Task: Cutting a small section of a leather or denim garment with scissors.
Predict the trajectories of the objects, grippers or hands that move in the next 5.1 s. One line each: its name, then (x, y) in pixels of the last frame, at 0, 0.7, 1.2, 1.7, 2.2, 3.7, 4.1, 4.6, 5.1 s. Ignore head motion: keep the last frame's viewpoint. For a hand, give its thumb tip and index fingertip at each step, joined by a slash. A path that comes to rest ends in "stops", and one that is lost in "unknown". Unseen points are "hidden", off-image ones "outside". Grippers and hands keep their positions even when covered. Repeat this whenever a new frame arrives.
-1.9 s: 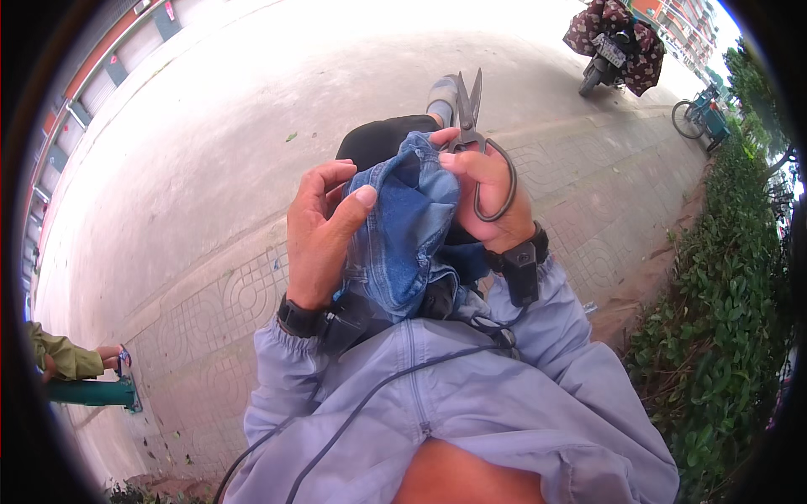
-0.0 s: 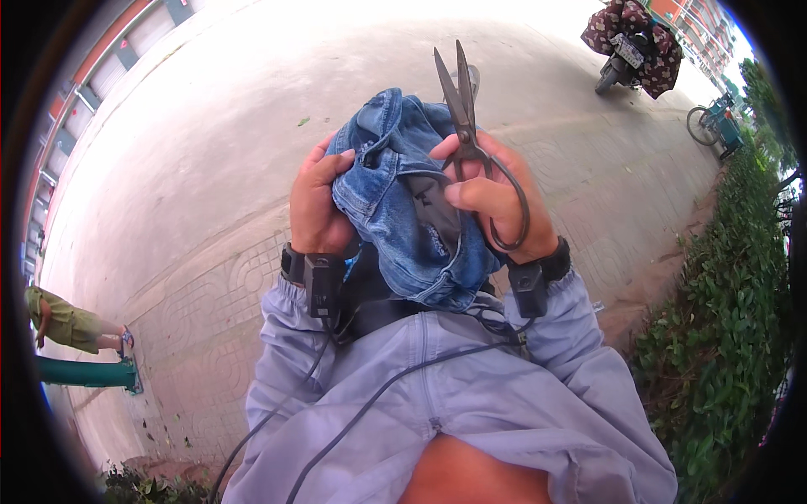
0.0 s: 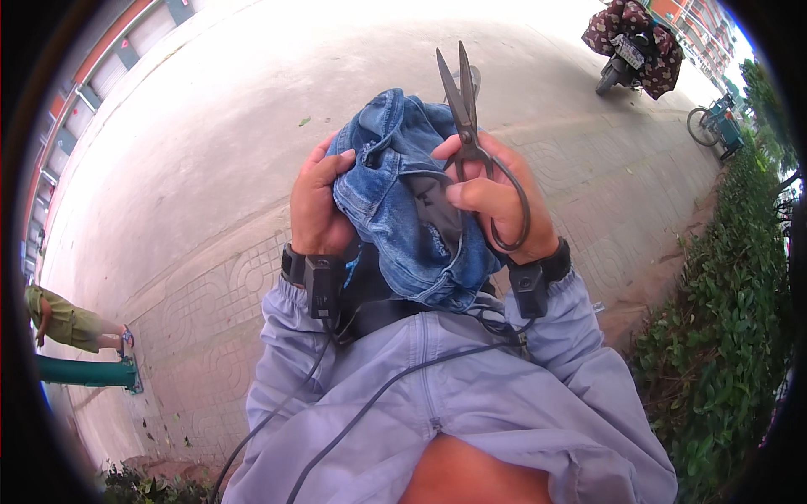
blue denim jeans: (406, 199) (404, 186) (403, 178) (385, 178) (396, 192) (407, 198) (410, 210) (407, 200) (412, 207)
dark metal scissors: (468, 137) (481, 108) (483, 96) (455, 106) (421, 156) (413, 148) (410, 157) (438, 157) (426, 167)
left hand: (349, 157)/(353, 128) (310, 179)/(327, 180) (382, 243)/(392, 237) (318, 195)/(349, 170) (318, 174)/(348, 163) (373, 228)/(373, 192) (387, 221)/(388, 208) (384, 209)/(384, 221) (397, 212)/(400, 227)
right hand: (460, 190)/(444, 162) (462, 142)/(453, 120) (462, 120)/(452, 102) (436, 133)/(428, 117) (417, 201)/(407, 177) (417, 207)/(399, 165) (428, 217)/(402, 177) (422, 208)/(430, 160) (426, 222)/(413, 181)

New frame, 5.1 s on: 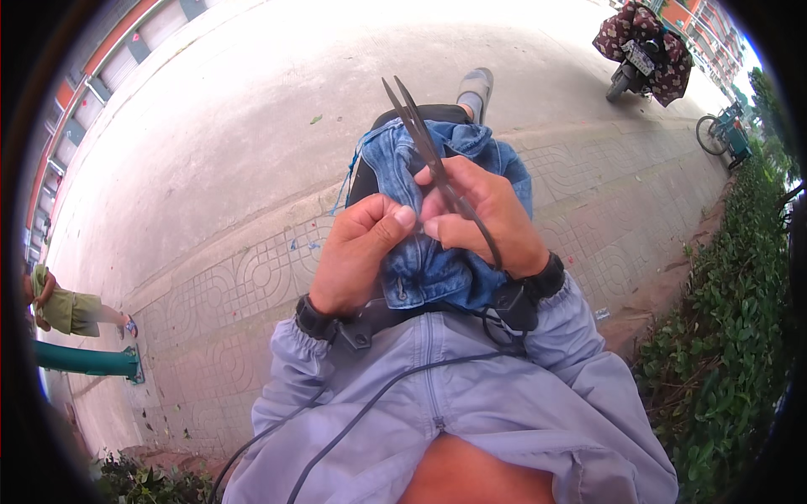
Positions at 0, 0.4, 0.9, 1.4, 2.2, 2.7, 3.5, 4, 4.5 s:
blue denim jeans: (422, 208) (428, 211) (438, 216) (442, 205) stops
dark metal scissors: (438, 169) (452, 168) (492, 221) (495, 233) (509, 239) (506, 239) (497, 235) stops
left hand: (407, 212)/(409, 227) (413, 215)/(412, 210) (405, 212)/(403, 197) (404, 207)/(406, 192) stops
right hand: (435, 224)/(424, 183) (443, 224)/(430, 183) (496, 245)/(485, 210) (509, 244)/(505, 221) (524, 250)/(519, 227) (522, 250)/(520, 229) (514, 239)/(510, 221) (507, 249)/(502, 230) (505, 247)/(500, 223)

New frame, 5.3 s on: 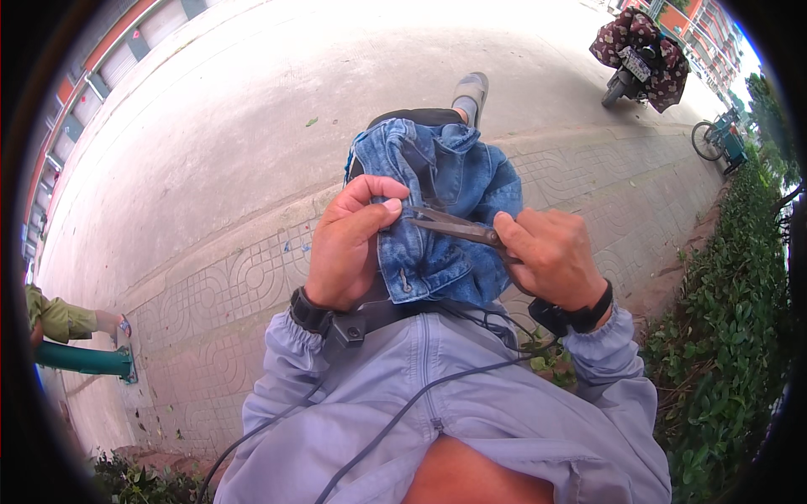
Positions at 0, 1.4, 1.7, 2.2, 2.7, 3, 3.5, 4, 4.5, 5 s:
blue denim jeans: (439, 205) (438, 204) (438, 209) (440, 211) (428, 212) (420, 217) (426, 204) (436, 204) stops
dark metal scissors: (490, 236) (484, 235) (537, 202) (493, 212) (467, 166) (410, 169) (383, 185) (381, 167) (368, 179) (366, 176)
left hand: (394, 206)/(402, 192) (390, 203)/(401, 188) (389, 209)/(401, 192) (394, 254)/(402, 188) (393, 237)/(385, 192) (383, 235)/(371, 199) (371, 228)/(363, 214) (354, 223)/(351, 222) (358, 226)/(352, 226) (357, 240)/(349, 239)
right hand: (507, 246)/(503, 222) (495, 243)/(495, 223) (510, 236)/(513, 210) (478, 255)/(475, 211) (447, 215)/(450, 165) (415, 207)/(409, 172) (393, 211)/(382, 175) (388, 194)/(380, 158) (378, 201)/(370, 173) (376, 202)/(368, 171)

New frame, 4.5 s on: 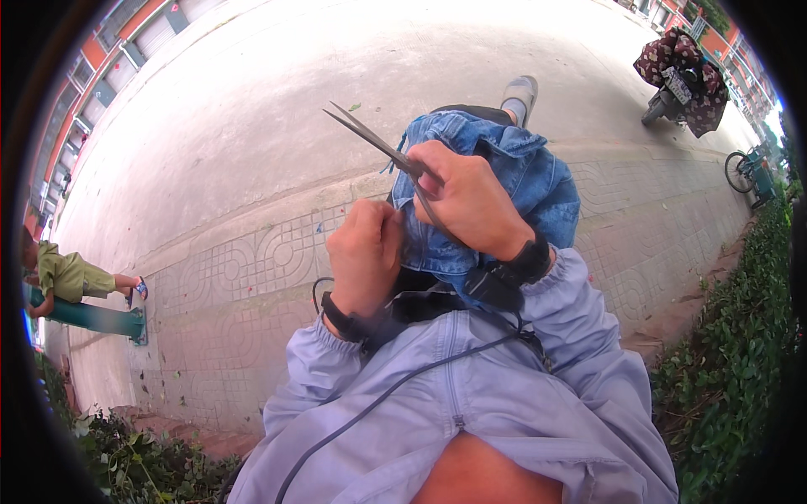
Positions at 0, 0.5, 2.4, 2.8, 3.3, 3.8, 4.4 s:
dark metal scissors: (411, 168) (410, 164) (411, 166) (447, 232) (480, 246) (476, 245) (474, 243)
right hand: (419, 191)/(414, 162) (417, 192)/(412, 160) (418, 199)/(417, 165) (451, 277)/(454, 239) (483, 286)/(514, 261) (474, 282)/(509, 260) (472, 278)/(509, 259)

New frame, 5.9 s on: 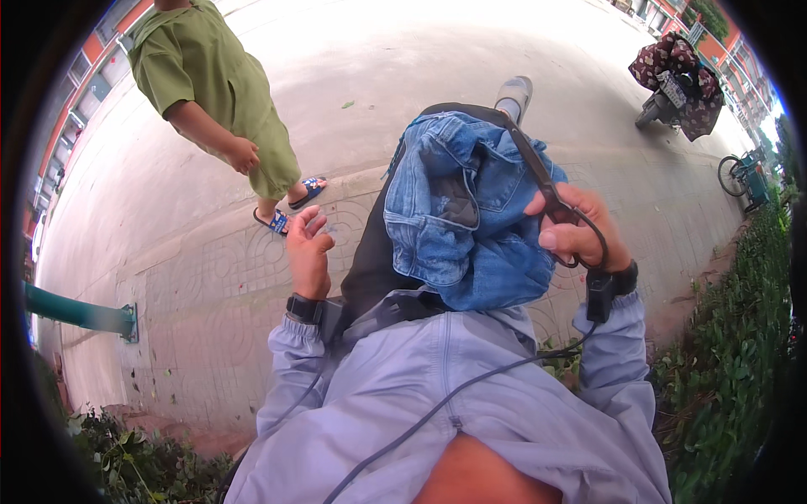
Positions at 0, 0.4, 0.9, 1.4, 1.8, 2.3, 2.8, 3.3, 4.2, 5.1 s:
blue denim jeans: (469, 209) (476, 209) (478, 209) (480, 213) (479, 220) (481, 220) (481, 220) (479, 218) (483, 213) (487, 205)
dark metal scissors: (551, 195) (600, 180) (576, 196) (575, 207) (579, 208) (576, 216) (575, 216) (571, 220) (588, 218) (492, 297)
left hand: (323, 224)/(320, 210) (377, 211)/(383, 203) (409, 201)/(405, 203) (410, 207)/(406, 206) (402, 259)/(400, 255) (402, 253)/(406, 247) (408, 251)/(406, 253) (395, 234)/(400, 235) (400, 219)/(402, 224) (411, 211)/(414, 214)
right hand: (544, 236)/(534, 214) (576, 187)/(584, 170) (552, 202)/(566, 189) (552, 214)/(560, 202) (557, 212)/(558, 201) (555, 217)/(562, 207) (552, 219)/(561, 209) (549, 225)/(560, 211) (562, 225)/(581, 211) (503, 331)/(488, 314)

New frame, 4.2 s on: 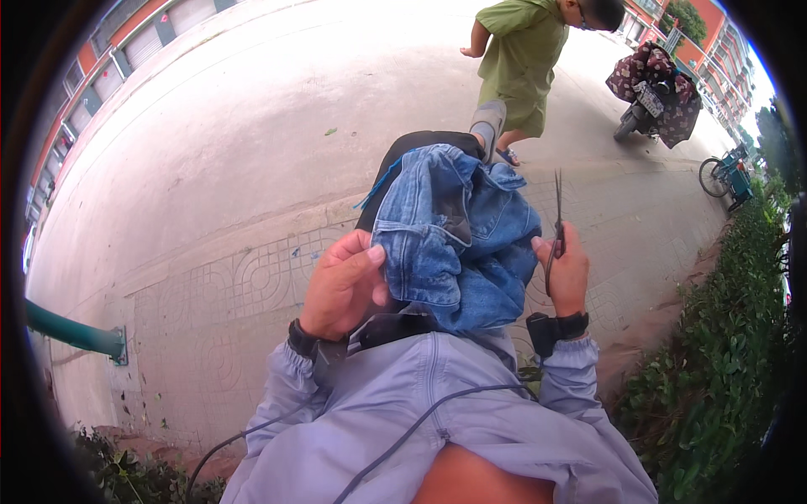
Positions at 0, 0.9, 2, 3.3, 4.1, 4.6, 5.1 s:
dark metal scissors: (559, 233) (467, 315) (462, 312) (466, 294) (451, 309) (445, 309) (440, 309)
left hand: (375, 247)/(377, 252) (384, 239)/(388, 242) (382, 238)/(386, 242) (384, 277)/(379, 259) (372, 270)/(371, 272) (369, 272)/(367, 274) (366, 277)/(364, 280)
right hand: (534, 241)/(552, 227) (478, 346)/(464, 332) (475, 339)/(454, 329) (473, 318)/(453, 310) (458, 335)/(450, 329) (454, 331)/(453, 334) (448, 331)/(443, 334)

